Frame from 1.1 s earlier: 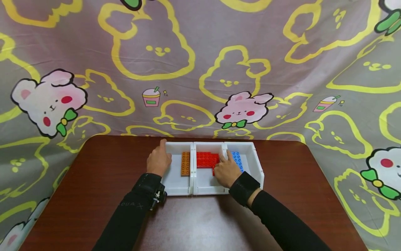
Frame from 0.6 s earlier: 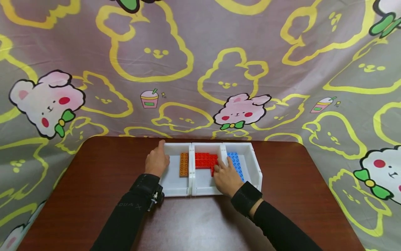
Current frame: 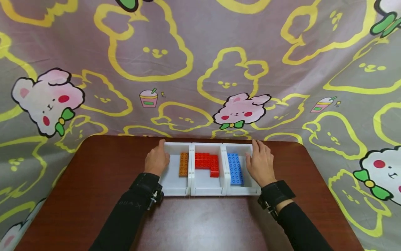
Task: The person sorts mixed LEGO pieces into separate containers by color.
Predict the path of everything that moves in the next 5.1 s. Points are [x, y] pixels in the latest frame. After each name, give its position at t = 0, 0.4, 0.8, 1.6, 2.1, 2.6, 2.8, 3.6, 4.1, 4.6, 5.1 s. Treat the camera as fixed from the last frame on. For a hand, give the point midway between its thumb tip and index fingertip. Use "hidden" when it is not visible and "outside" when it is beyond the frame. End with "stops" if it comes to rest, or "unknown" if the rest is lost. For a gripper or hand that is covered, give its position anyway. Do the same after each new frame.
white three-compartment tray with LEGO bricks: [207, 169] [207, 169] [207, 169] [207, 170] [208, 169] [207, 169] [207, 169] [208, 186] [202, 164] [204, 186] [203, 180]
left hand: [162, 147] [162, 147] [162, 147] [162, 147] [163, 147] [166, 146] [169, 146] [166, 158] [163, 142] [161, 158] [160, 154]
right hand: [245, 148] [224, 164] [204, 181] [232, 154] [249, 153] [244, 147] [243, 147] [245, 160] [237, 142] [241, 162] [239, 155]

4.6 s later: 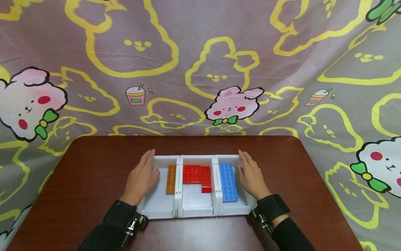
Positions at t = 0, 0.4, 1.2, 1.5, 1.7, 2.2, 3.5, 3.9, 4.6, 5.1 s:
white three-compartment tray with LEGO bricks: [197, 185] [197, 179] [196, 178] [196, 186] [196, 178] [195, 164] [195, 169] [197, 186] [195, 167] [196, 189]
left hand: [152, 159] [151, 154] [152, 153] [151, 158] [152, 152] [153, 142] [153, 145] [150, 158] [152, 143] [148, 161]
right hand: [235, 159] [233, 152] [233, 154] [235, 160] [234, 153] [231, 143] [232, 147] [236, 160] [232, 145] [236, 163]

